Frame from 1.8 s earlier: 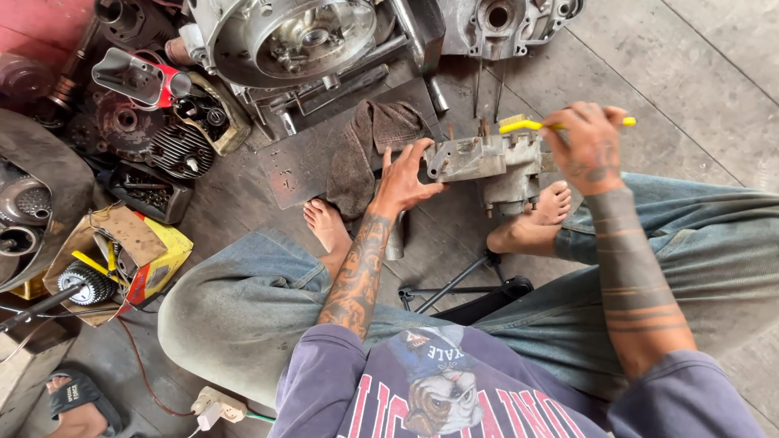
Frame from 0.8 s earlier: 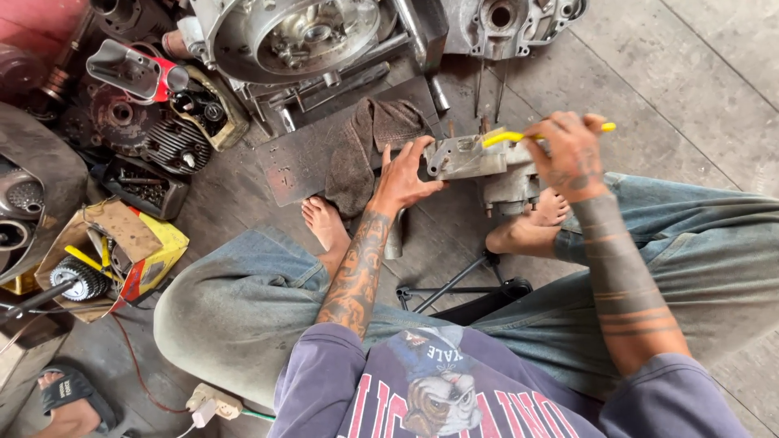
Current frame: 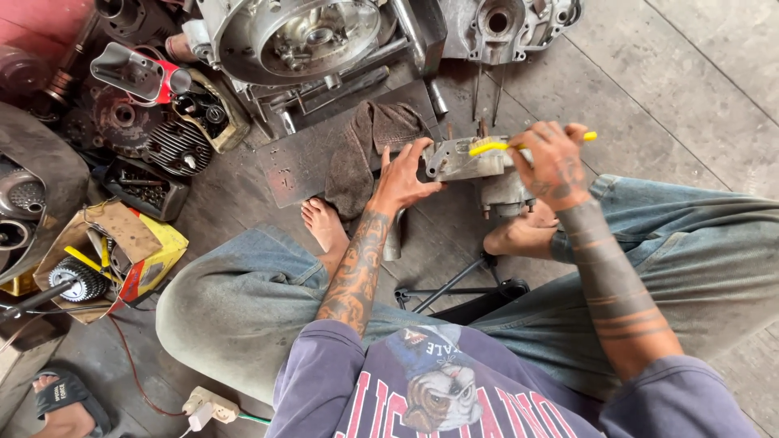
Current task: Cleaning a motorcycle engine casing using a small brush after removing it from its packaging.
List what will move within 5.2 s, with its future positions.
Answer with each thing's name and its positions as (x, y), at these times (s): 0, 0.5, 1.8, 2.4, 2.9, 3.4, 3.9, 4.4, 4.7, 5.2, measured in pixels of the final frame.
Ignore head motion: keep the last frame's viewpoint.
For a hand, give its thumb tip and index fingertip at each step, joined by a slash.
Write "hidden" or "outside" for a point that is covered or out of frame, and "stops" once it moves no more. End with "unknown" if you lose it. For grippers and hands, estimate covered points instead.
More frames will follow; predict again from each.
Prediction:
small yellow-handled wire brush: (532, 142) (557, 124) (521, 144) (562, 138) (525, 151) (492, 169) (467, 170) (479, 171) (546, 170) (539, 143)
right hand: (509, 149)/(511, 145) (533, 125)/(535, 125) (508, 150)/(514, 144) (540, 147)/(542, 143) (510, 152)/(511, 154) (487, 172)/(484, 150) (471, 173)/(466, 150) (475, 171)/(462, 159) (527, 174)/(517, 171) (517, 152)/(509, 152)

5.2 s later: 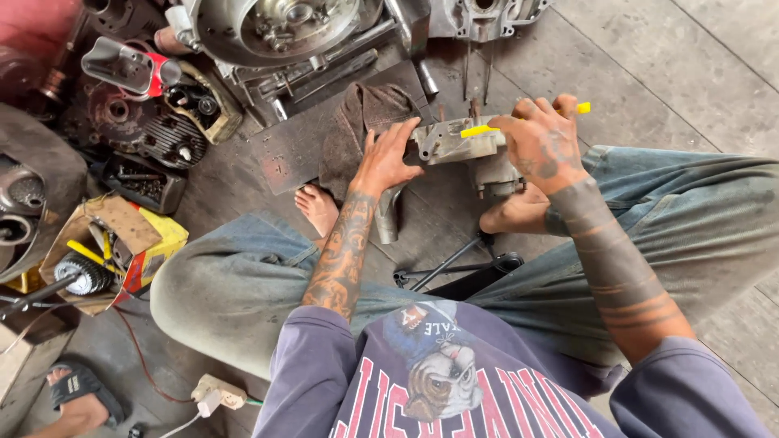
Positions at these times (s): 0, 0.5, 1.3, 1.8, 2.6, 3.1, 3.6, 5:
small yellow-handled wire brush: (525, 120) (466, 225) (462, 211) (444, 194) (447, 196) (438, 197) (409, 217) (408, 210)
left hand: (419, 173)/(416, 120) (413, 153)/(417, 128) (412, 143)/(413, 125) stops
right hand: (503, 131)/(495, 131) (462, 223)/(453, 207) (461, 216)/(454, 191) (447, 198)/(442, 178) (441, 195)/(445, 180) (442, 192)/(451, 176) (415, 207)/(421, 196) (410, 204)/(418, 198)

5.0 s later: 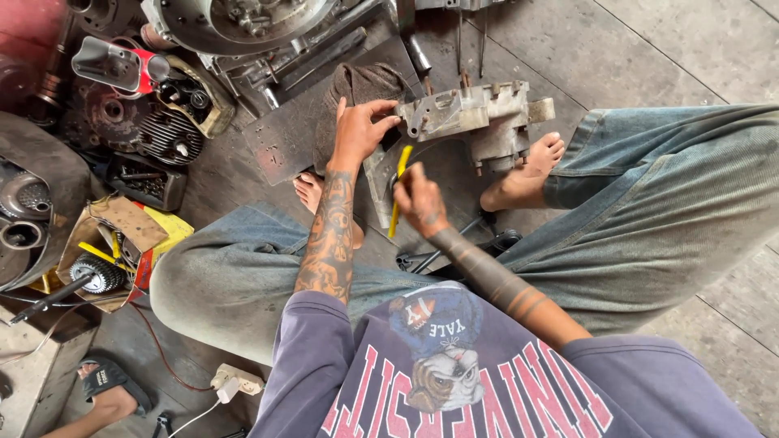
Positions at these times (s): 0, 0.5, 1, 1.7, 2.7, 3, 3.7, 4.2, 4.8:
small yellow-handled wire brush: (399, 190) (399, 189) (423, 165) (404, 188) (519, 102) (484, 109) (560, 63) (501, 126) (499, 112)
left hand: (397, 122)/(397, 106) (398, 121)/(397, 104) (398, 121)/(397, 105) (398, 120)/(396, 104) (397, 166)/(398, 112) (429, 160)/(417, 101) (429, 157)/(422, 107) stops
right hand: (400, 184)/(408, 177) (401, 185)/(409, 182) (417, 167)/(426, 165) (403, 184)/(408, 180) (518, 109)/(511, 99) (481, 124)/(468, 120) (531, 85)/(528, 80) (496, 122)/(492, 114) (496, 108)/(489, 101)

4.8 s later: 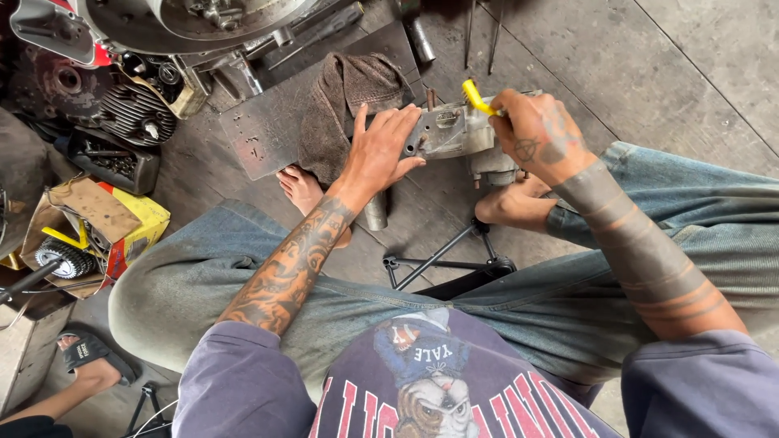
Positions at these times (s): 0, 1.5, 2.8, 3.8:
small yellow-handled wire brush: (504, 124) (489, 141) (495, 142) (488, 137)
right hand: (500, 121)/(494, 110) (482, 138)/(484, 123) (489, 138)/(490, 123) (483, 135)/(484, 122)

